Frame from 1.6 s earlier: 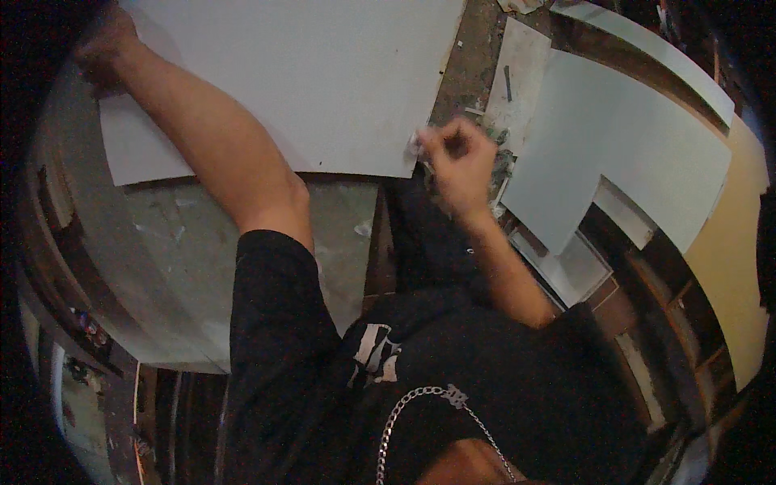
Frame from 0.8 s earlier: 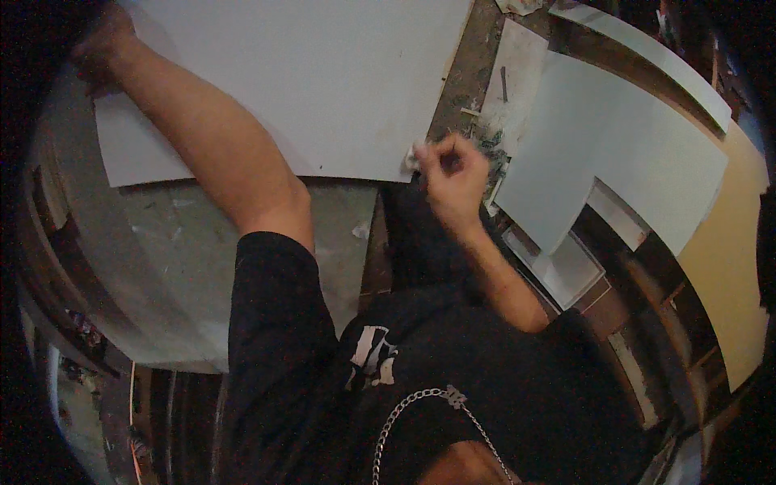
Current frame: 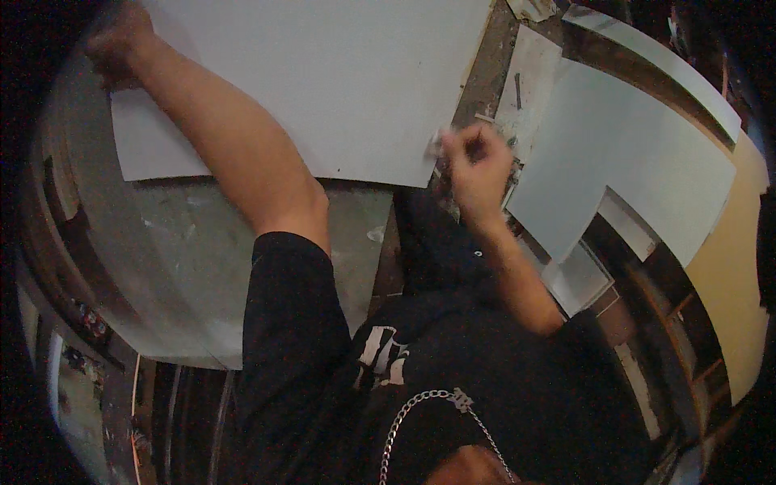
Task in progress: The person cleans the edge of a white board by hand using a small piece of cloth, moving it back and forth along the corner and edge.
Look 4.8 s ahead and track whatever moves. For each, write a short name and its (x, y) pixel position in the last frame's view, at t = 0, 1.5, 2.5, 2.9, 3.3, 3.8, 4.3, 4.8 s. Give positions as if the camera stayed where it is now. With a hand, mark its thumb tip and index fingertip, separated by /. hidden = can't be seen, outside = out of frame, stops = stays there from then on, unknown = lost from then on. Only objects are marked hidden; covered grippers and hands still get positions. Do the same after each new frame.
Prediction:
small white cloth: (436, 144) (445, 105) (452, 83) (566, 135) (593, 144) (540, 89) (416, 132) (441, 147)
right hand: (440, 142)/(449, 156) (451, 101)/(461, 117) (455, 88)/(465, 104) (565, 143)/(568, 140) (595, 148)/(596, 143) (538, 88)/(539, 79) (418, 127)/(422, 115) (449, 133)/(456, 133)

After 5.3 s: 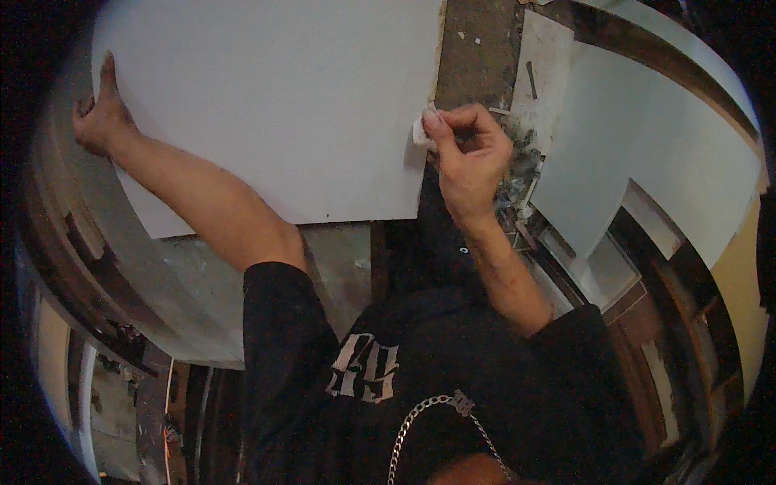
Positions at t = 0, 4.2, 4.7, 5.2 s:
small white cloth: (423, 129) (441, 128) (441, 117) (452, 51)
right hand: (427, 128)/(437, 139) (442, 101)/(456, 114) (440, 99)/(454, 110) (448, 56)/(462, 72)

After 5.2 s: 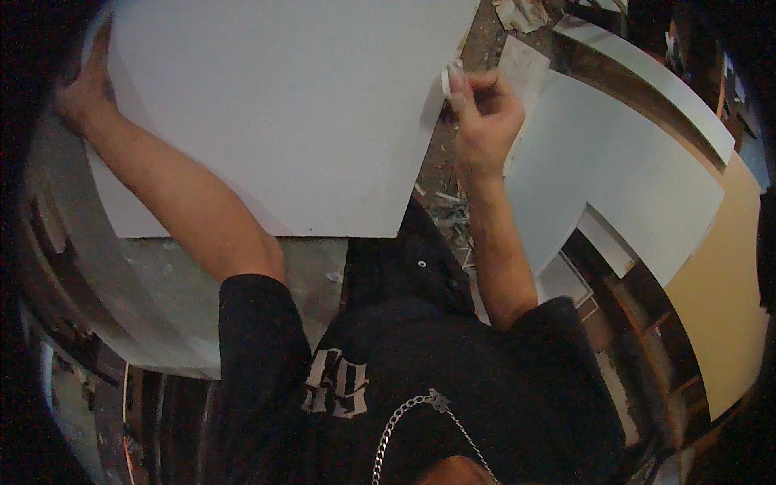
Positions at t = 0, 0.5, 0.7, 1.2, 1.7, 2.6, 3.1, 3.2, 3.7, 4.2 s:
small white cloth: (449, 80) (430, 119) (462, 37) (443, 98) (457, 59) (469, 34) (451, 82) (445, 95) (454, 71) (471, 25)
right hand: (445, 85)/(454, 102) (441, 90)/(451, 107) (455, 48)/(468, 67) (452, 68)/(463, 89) (463, 40)/(475, 60) (469, 17)/(482, 35) (454, 65)/(468, 83) (444, 83)/(457, 103) (450, 68)/(465, 88) (461, 34)/(481, 54)

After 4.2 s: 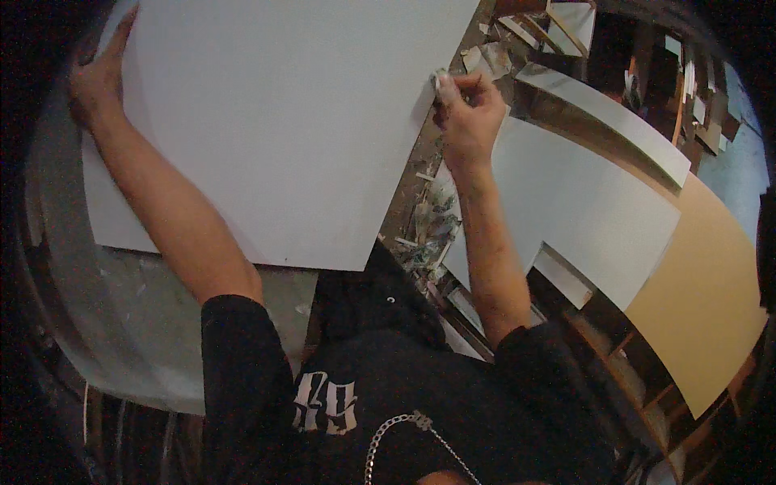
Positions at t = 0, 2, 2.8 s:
small white cloth: (440, 84) (405, 157) (448, 36)
right hand: (431, 92)/(446, 111) (408, 141)/(419, 160) (458, 26)/(464, 31)

